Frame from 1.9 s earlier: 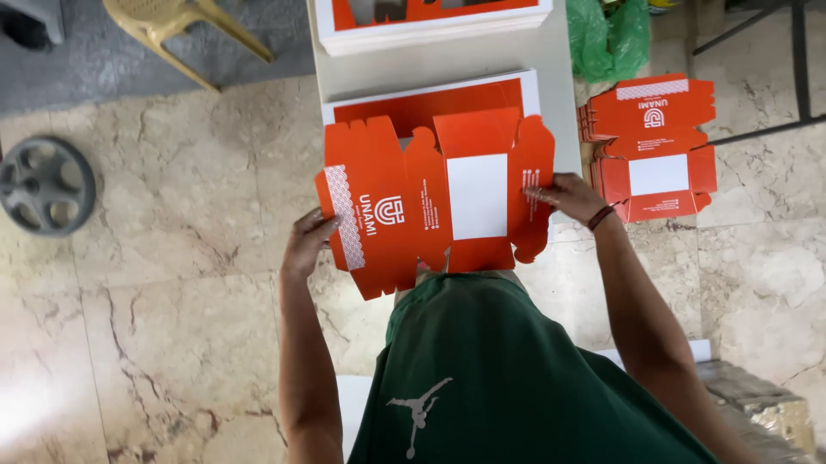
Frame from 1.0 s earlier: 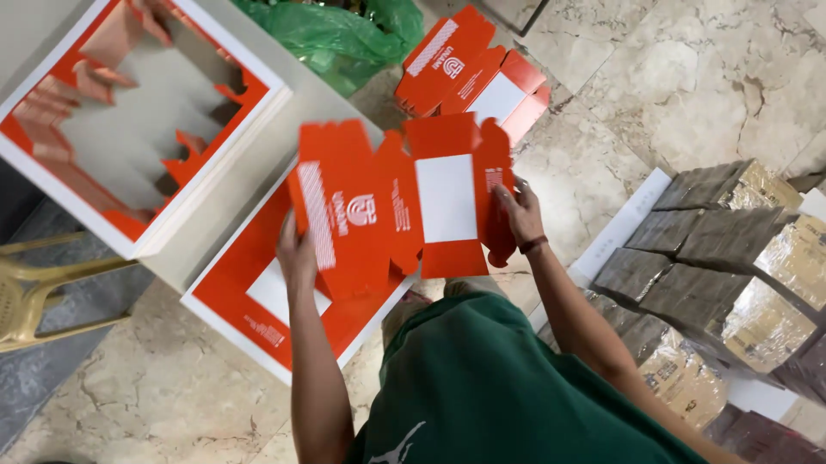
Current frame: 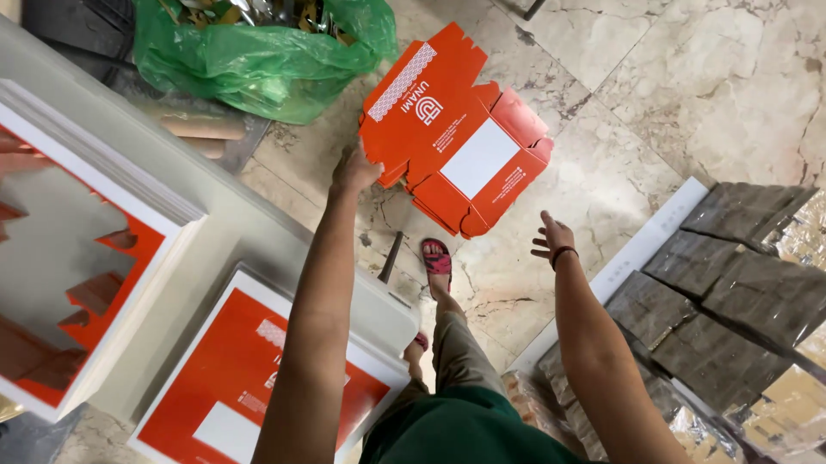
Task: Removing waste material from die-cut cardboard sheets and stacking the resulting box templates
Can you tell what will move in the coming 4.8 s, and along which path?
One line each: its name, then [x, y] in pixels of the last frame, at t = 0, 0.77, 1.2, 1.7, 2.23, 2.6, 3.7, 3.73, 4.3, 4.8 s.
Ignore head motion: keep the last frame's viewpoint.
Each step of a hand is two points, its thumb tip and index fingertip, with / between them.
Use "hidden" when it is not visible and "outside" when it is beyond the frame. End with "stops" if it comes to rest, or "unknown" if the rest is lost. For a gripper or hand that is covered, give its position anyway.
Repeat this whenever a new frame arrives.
white-edged orange cardboard sheet border: [258, 393] [258, 393] [258, 393] [258, 393] [271, 393] [271, 388] [274, 387] [275, 387] [265, 398] [263, 401]
left hand: [383, 164]/[357, 137] [380, 163]/[373, 159] [365, 156]/[339, 152] [262, 448]/[218, 455] outside outside outside outside outside outside
right hand: [542, 209]/[544, 221] [458, 73]/[472, 47] [517, 70]/[541, 63] [426, 342]/[418, 339] [384, 373]/[400, 361] [388, 350]/[399, 335] [386, 358]/[398, 336] [386, 358]/[398, 335] [389, 351]/[400, 329] [381, 363]/[394, 339]

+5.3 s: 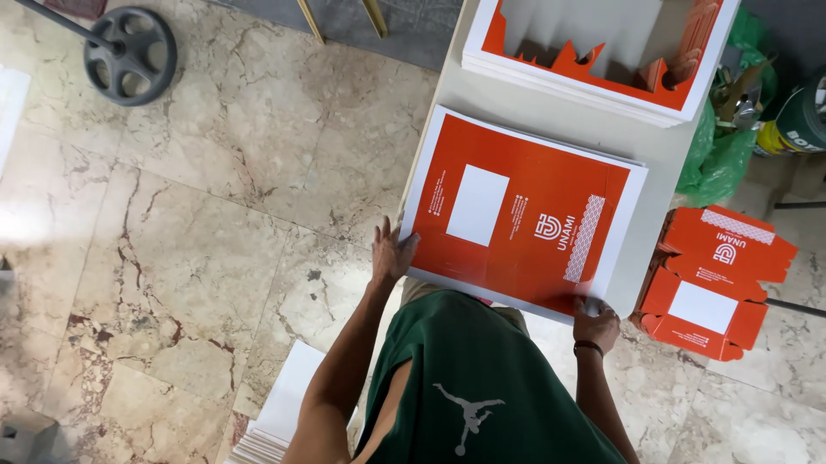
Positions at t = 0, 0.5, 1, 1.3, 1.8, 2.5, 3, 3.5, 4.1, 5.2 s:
orange UNAMI box template: [516, 214] [515, 215] [515, 215] [511, 216] [514, 215] [509, 224] [504, 237] [500, 229] [501, 230] [509, 238]
white-edged orange cardboard sheet border: [516, 214] [515, 215] [515, 215] [511, 216] [514, 215] [509, 224] [504, 237] [500, 229] [501, 230] [509, 238]
left hand: [423, 234]/[404, 223] [416, 236]/[408, 225] [409, 233]/[398, 218] [414, 231]/[423, 233] [423, 245]/[419, 241] [400, 244]/[394, 230] [396, 269]/[386, 253] [575, 291]/[555, 231] [543, 286]/[554, 233] [546, 265]/[567, 221]
right hand: [576, 301]/[599, 304] [575, 301]/[596, 302] [573, 301]/[595, 303] [586, 304]/[599, 307] [581, 317]/[552, 323] [579, 324]/[572, 323] [583, 320]/[569, 317] [570, 311]/[565, 324] [596, 288]/[588, 294] [664, 252]/[653, 240]

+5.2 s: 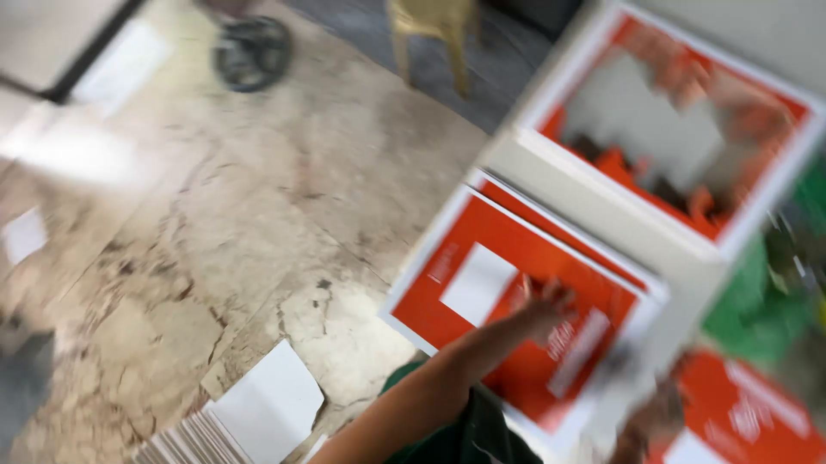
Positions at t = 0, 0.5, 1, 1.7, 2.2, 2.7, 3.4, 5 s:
orange UNAMI box template: [516, 309] [515, 291] [505, 298] [521, 308] [529, 311] [526, 302] [520, 299] [522, 310]
white-edged orange cardboard sheet border: [516, 309] [515, 291] [505, 298] [521, 308] [529, 311] [526, 302] [520, 299] [522, 310]
left hand: [545, 348]/[580, 312] [472, 340]/[493, 314] [437, 353]/[467, 356] [467, 355]/[524, 377] [495, 345]/[533, 375] [499, 356]/[555, 354] [468, 326]/[514, 325] [455, 278]/[510, 280]

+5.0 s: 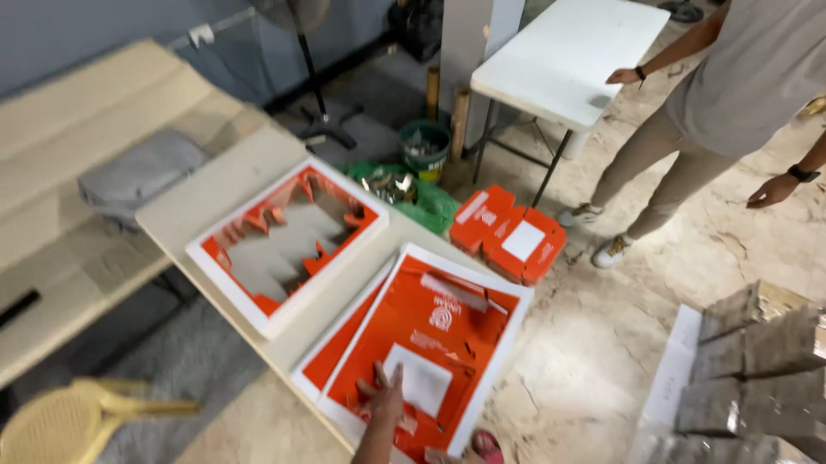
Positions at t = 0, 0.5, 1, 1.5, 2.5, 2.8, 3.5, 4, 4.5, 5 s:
orange UNAMI box template: [426, 354] [427, 354] [509, 410] [476, 407] [425, 361] [423, 364] [426, 352] [423, 367] stops
white-edged orange cardboard sheet border: [426, 354] [427, 354] [508, 409] [476, 406] [425, 363] [422, 366] [425, 355] [422, 369] stops
left hand: [396, 420]/[400, 364] [368, 378]/[348, 354] [438, 430]/[411, 393] [402, 372]/[366, 346] [473, 374]/[437, 350] [513, 349]/[471, 316] [474, 348]/[462, 329] [457, 408]/[426, 368] [449, 408]/[425, 361] [438, 404]/[429, 363]

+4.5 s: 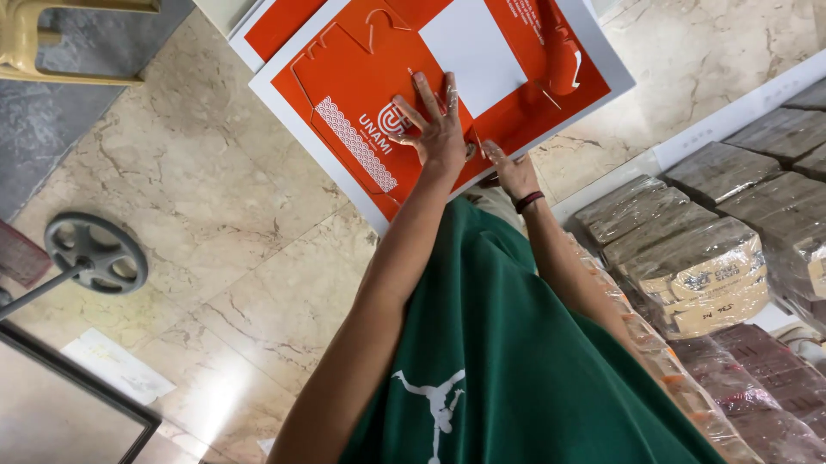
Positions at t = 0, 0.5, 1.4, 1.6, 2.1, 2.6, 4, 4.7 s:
white-edged orange cardboard sheet border: [439, 84] [434, 88] [433, 80] [434, 83] [449, 75] [437, 74] [427, 4] outside
left hand: [457, 143]/[445, 75] [444, 137]/[450, 78] [441, 115]/[407, 71] [374, 180]/[324, 167] [381, 173]/[346, 188] [378, 188]/[359, 191] [343, 139]/[298, 139] outside
right hand: [487, 142]/[481, 142] [484, 143]/[481, 160] [497, 130]/[503, 153] [608, 98]/[620, 104] [564, 51]/[609, 10] outside outside outside

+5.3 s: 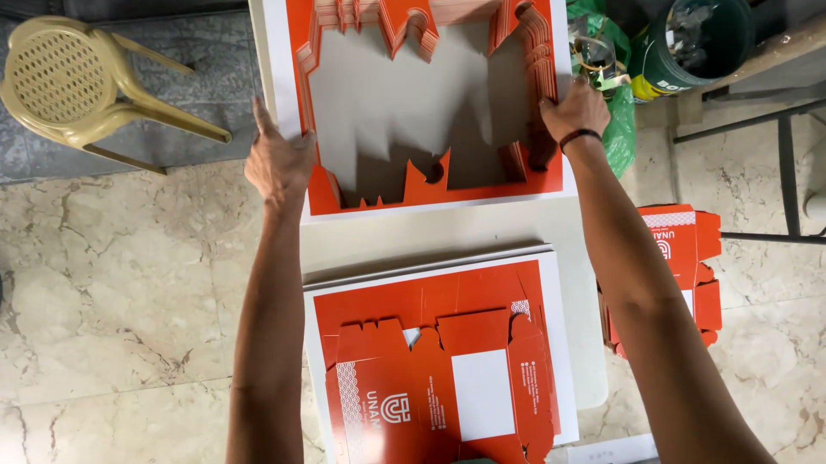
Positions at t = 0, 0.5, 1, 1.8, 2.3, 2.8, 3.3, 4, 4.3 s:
orange UNAMI box template: [443, 397] [443, 397] [443, 397] [415, 399] [426, 417] [631, 374] [734, 313] [653, 267] [670, 267]
left hand: [309, 133]/[250, 98] [365, 236]/[361, 154] [374, 242]/[356, 183] [312, 437]/[301, 418] outside/[315, 448] [570, 378]/[574, 338] [714, 226]/[740, 213] [623, 238]/[591, 215] [640, 244]/[608, 218]
right hand: [544, 99]/[570, 92] [537, 192]/[541, 120] [547, 226]/[556, 178] [505, 383]/[510, 365] [520, 410]/[529, 390] [702, 437]/[702, 424] [747, 413]/[739, 411] [647, 334]/[637, 344] [663, 338]/[657, 350]

